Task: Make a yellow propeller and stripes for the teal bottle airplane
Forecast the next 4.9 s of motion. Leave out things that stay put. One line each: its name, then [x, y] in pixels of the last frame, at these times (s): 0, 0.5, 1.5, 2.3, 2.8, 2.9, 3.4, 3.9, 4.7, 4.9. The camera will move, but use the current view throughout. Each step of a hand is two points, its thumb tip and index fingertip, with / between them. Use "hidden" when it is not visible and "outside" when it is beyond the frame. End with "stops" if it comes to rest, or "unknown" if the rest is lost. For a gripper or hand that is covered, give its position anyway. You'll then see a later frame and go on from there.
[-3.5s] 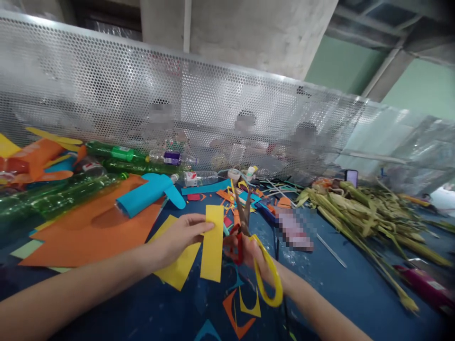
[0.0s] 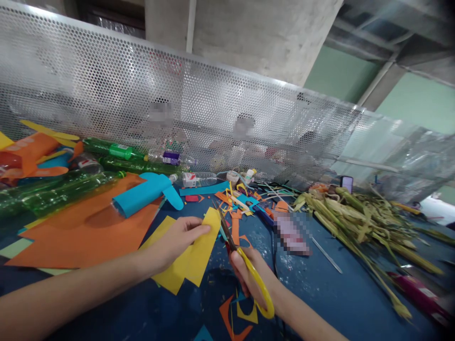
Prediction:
yellow paper strip (propeller blade): [202, 247] [193, 242] [190, 232] [202, 213] [193, 217] [193, 217] [195, 218] stops
left hand: [212, 226]/[210, 235] [209, 222]/[207, 231] [204, 217]/[200, 227] [227, 223]/[225, 238] [220, 215]/[220, 237] [220, 215]/[218, 237] [219, 218]/[220, 239] [224, 223]/[224, 243] stops
right hand: [229, 252]/[239, 273] [227, 251]/[239, 269] [230, 246]/[241, 267] [249, 251]/[239, 276] [242, 260]/[237, 276] [244, 261]/[236, 275] [243, 261]/[230, 272] [239, 264]/[229, 268] [245, 258]/[231, 273] [244, 256]/[232, 273]

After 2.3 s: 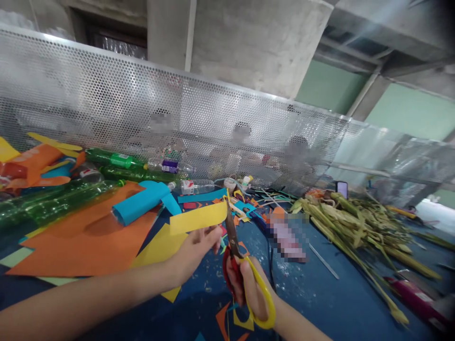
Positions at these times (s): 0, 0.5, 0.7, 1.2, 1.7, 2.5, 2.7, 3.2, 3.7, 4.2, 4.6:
yellow paper strip (propeller blade): [198, 219] [189, 223] [189, 223] [192, 224] [195, 228] [195, 227] [194, 225] [194, 218] [194, 213] [195, 210] [195, 207]
left hand: [221, 228]/[220, 243] [215, 221]/[215, 242] [215, 220]/[214, 243] [214, 224]/[216, 244] [219, 229]/[219, 248] [219, 229]/[219, 248] [218, 229]/[218, 247] [216, 228]/[217, 244] [216, 226]/[217, 241] [213, 225]/[211, 240] [212, 215]/[206, 233]
right hand: [242, 255]/[234, 281] [235, 264]/[232, 281] [237, 264]/[231, 279] [236, 265]/[225, 278] [233, 268]/[224, 274] [238, 261]/[226, 278] [237, 260]/[227, 278] [236, 256]/[234, 278] stops

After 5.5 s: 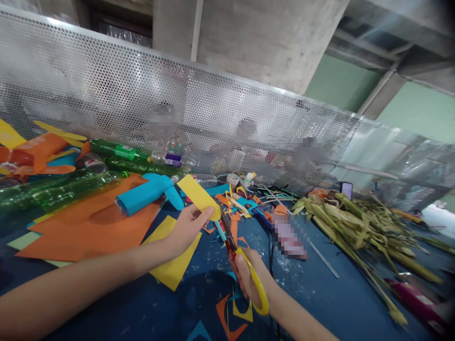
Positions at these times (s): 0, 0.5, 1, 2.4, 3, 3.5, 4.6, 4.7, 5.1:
yellow paper strip (propeller blade): [199, 197] [200, 196] [201, 196] [223, 247] [221, 246] [218, 243] [220, 244] [221, 244] [224, 244]
left hand: [214, 207]/[212, 217] [214, 207]/[212, 216] [214, 206]/[211, 218] [229, 223]/[227, 232] [227, 222]/[229, 224] [225, 219]/[226, 223] [224, 220]/[227, 222] [224, 220]/[226, 223] [225, 220]/[222, 227]
right hand: [234, 251]/[237, 272] [233, 250]/[239, 274] [235, 243]/[237, 266] [241, 248]/[230, 276] [241, 257]/[234, 280] [239, 258]/[237, 280] [237, 252]/[238, 286] [238, 252]/[241, 288] [240, 250]/[244, 286]

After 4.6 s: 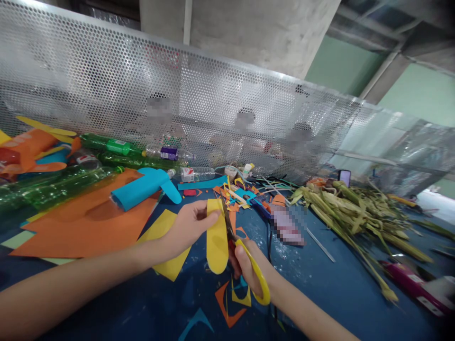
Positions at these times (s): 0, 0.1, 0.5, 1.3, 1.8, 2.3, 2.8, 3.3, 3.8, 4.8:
yellow paper strip (propeller blade): [217, 236] [218, 236] [221, 235] [218, 233] [209, 228] [203, 219] [196, 213] [209, 204] [193, 202] [197, 217]
left hand: [221, 212]/[223, 213] [221, 212]/[223, 214] [221, 211]/[219, 219] [221, 210]/[222, 214] [219, 208]/[220, 214] [218, 204]/[218, 210] [215, 202]/[215, 204] [231, 230]/[218, 244] [211, 203]/[210, 222] [214, 214]/[208, 235]
right hand: [234, 243]/[236, 275] [234, 243]/[238, 276] [237, 240]/[242, 275] [236, 237]/[239, 264] [235, 236]/[240, 259] [234, 234]/[241, 255] [231, 233]/[242, 254] [239, 227]/[242, 254] [247, 249]/[233, 267] [240, 254]/[227, 262]

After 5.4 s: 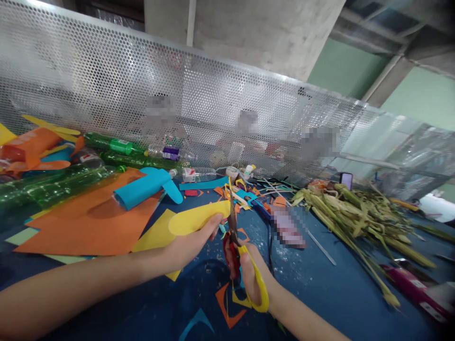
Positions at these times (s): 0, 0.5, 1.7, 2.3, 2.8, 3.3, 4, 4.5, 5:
yellow paper strip (propeller blade): [200, 218] [199, 214] [196, 197] [198, 192] [201, 186] [202, 185] [208, 190] stops
left hand: [216, 215]/[210, 236] [215, 215]/[209, 235] [215, 206]/[212, 216] [213, 203]/[208, 216] [212, 201]/[207, 211] [211, 196]/[209, 205] [216, 205]/[217, 211] [216, 205]/[218, 210] [216, 203]/[211, 219]
right hand: [243, 252]/[232, 269] [241, 248]/[234, 268] [235, 246]/[237, 266] [235, 245]/[240, 267] [235, 244]/[238, 265] [233, 244]/[237, 266] [236, 247]/[230, 267] [233, 242]/[236, 262] [235, 242]/[233, 265]

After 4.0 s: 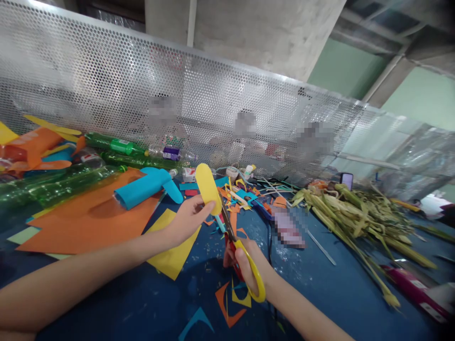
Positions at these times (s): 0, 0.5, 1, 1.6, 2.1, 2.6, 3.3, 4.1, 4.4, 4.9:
yellow paper strip (propeller blade): [208, 189] [208, 190] [208, 191] [218, 205] [217, 214] [217, 239] [222, 222] stops
scissors with yellow and red handles: [235, 242] [235, 242] [235, 241] [245, 222] [248, 223] [261, 217] [236, 239] stops
left hand: [216, 204]/[216, 211] [216, 204]/[218, 210] [216, 203]/[211, 218] [224, 219]/[222, 230] [222, 214]/[222, 207] [228, 235]/[226, 238] [226, 215]/[227, 216] [225, 215]/[224, 219] stops
right hand: [236, 247]/[230, 266] [233, 242]/[236, 262] [235, 242]/[233, 264] [225, 232]/[238, 238] [228, 232]/[242, 232] [238, 221]/[246, 222] [235, 248]/[226, 260] [231, 245]/[235, 274] [229, 246]/[234, 270] [228, 246]/[238, 268]

